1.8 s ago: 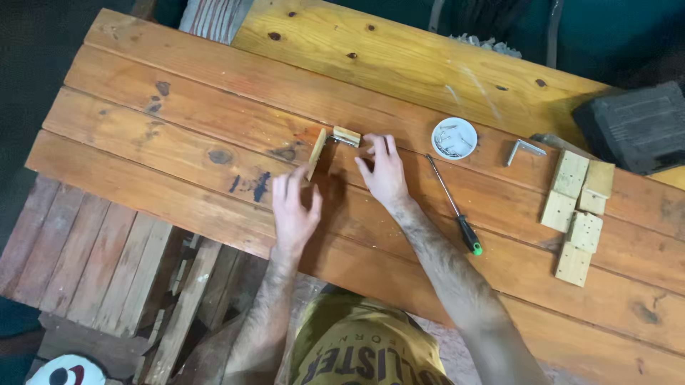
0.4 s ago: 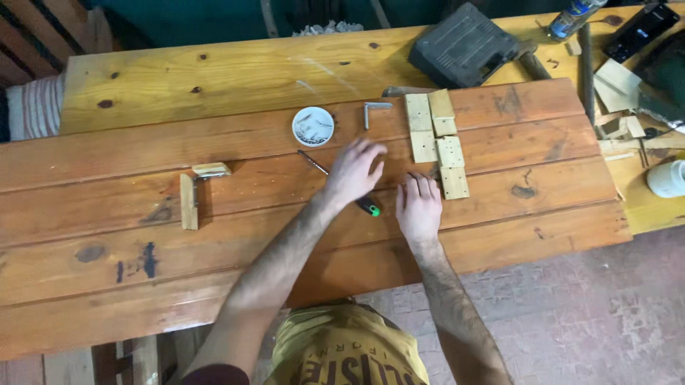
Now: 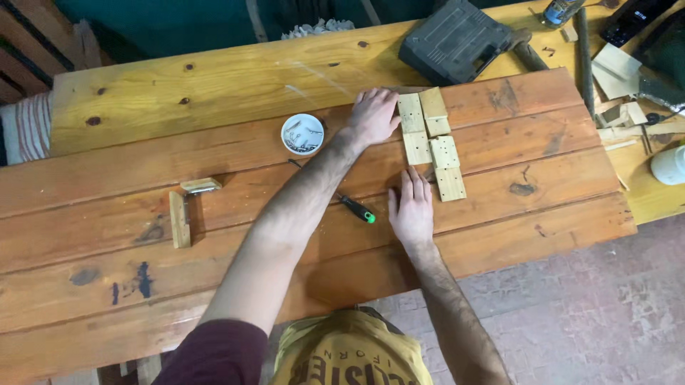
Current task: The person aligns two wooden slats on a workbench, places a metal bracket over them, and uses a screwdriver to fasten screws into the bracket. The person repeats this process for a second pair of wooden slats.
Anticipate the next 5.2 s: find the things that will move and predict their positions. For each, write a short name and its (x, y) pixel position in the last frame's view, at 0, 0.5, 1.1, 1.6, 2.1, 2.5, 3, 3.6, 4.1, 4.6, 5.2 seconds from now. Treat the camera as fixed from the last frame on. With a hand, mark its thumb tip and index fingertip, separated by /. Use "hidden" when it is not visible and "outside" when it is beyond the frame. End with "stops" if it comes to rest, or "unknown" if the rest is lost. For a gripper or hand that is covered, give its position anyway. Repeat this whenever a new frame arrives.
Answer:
long wooden slat: (416, 145) (416, 147) (417, 137) (390, 148) (329, 189) (282, 206) (272, 212) (283, 231) stops
short wooden slat: (411, 112) (411, 116) (418, 107) (387, 118) (321, 157) (281, 176) (288, 182) (307, 170) (278, 181) (268, 181) (271, 184)
left hand: (399, 118)/(397, 95) (408, 118)/(412, 91) (414, 120)/(421, 81) (387, 130)/(380, 93) (323, 164)/(307, 134) (269, 181)/(257, 158) (260, 187)/(253, 169) (277, 203)/(276, 189) (270, 192)/(260, 172) (267, 191)/(253, 168) (268, 190)/(263, 171)
right hand: (391, 191)/(403, 172) (391, 190)/(401, 170) (389, 193)/(395, 177) (394, 173)/(403, 164) (332, 172)/(334, 166) (294, 186)/(291, 181) (299, 190)/(299, 179) (320, 177)/(321, 162) (294, 192)/(296, 175) (295, 200)/(285, 173) (295, 196)/(278, 177)

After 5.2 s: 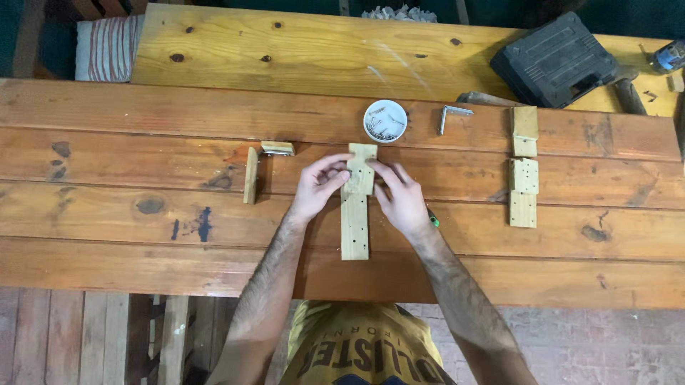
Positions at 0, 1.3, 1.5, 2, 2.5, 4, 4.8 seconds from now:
short wooden slat: (361, 168) (352, 154) stops
metal corner bracket: (447, 112) (447, 112) (447, 112) (447, 112) (446, 139) (350, 170) (349, 169)
black and green screwdriver: (431, 217) (411, 192) (417, 195) (424, 206) stops
left hand: (348, 171)/(348, 152) (344, 162)/(337, 159) (347, 164)/(339, 161) (381, 159)/(383, 161) (426, 171)/(429, 169) (347, 162)/(347, 159) (345, 161)/(346, 158)
right hand: (374, 184)/(367, 162) (410, 198)/(411, 190) (417, 201)/(420, 191) (441, 145)/(446, 139) (446, 147)/(448, 145) (385, 131)/(383, 129) (377, 125)/(378, 124)

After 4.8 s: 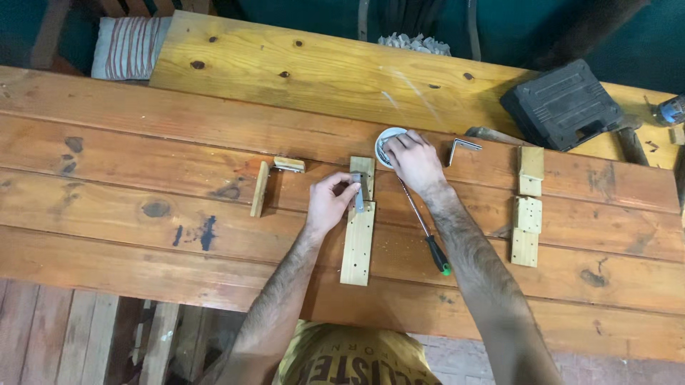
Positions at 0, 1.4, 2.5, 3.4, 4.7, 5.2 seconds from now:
metal corner bracket: (358, 192) (373, 217) stops
small metal screw: hidden (383, 210) (380, 217) (371, 212) (369, 213) hidden
left hand: (354, 185)/(356, 182) (372, 205)/(369, 201) stops
right hand: (389, 153)/(391, 152) (389, 214)/(387, 210) (384, 218)/(383, 218) (374, 215)/(371, 213) (368, 219)/(374, 211) (388, 221)/(383, 215)

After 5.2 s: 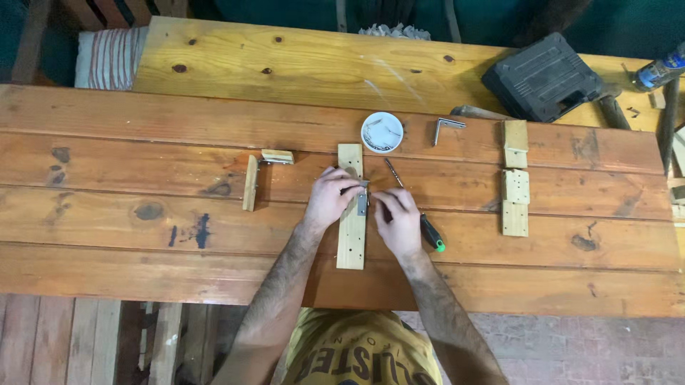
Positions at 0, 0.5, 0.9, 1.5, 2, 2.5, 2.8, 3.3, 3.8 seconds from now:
right hand: (380, 202)/(374, 196) (376, 201)/(372, 199) (376, 200)/(374, 199) (364, 207)/(367, 204) (365, 208)/(361, 209) (360, 213)/(364, 207) (360, 213)/(363, 209) (359, 209)/(363, 208) (358, 215)/(368, 202)

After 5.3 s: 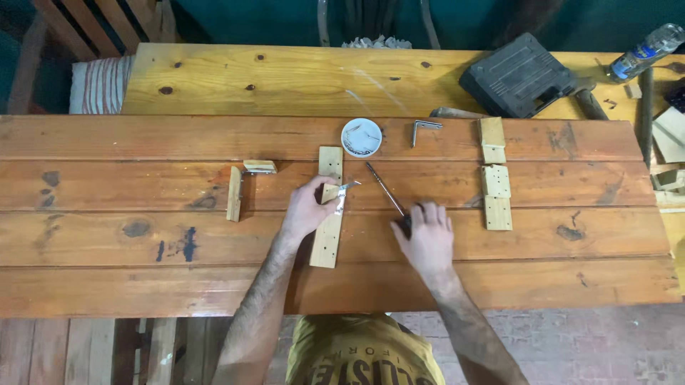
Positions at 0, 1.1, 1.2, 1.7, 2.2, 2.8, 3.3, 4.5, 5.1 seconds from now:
black and green screwdriver: (404, 215) (408, 201) (408, 199) (407, 201) (402, 189) (406, 190) (403, 195) stops
left hand: (341, 200)/(337, 180) (338, 199)/(329, 185) (338, 199)/(328, 184) (337, 201)/(328, 185) (337, 201)/(329, 187) (338, 200)/(331, 184) (338, 201)/(330, 185) (339, 200)/(331, 184) (339, 198)/(327, 190)
right hand: (396, 228)/(411, 214) (423, 209)/(422, 199) (424, 208)/(423, 198) (423, 211)/(423, 199) (414, 196)/(417, 186) (409, 194)/(414, 191) (403, 195)/(421, 193) (408, 207)/(418, 189) (413, 208)/(418, 189)

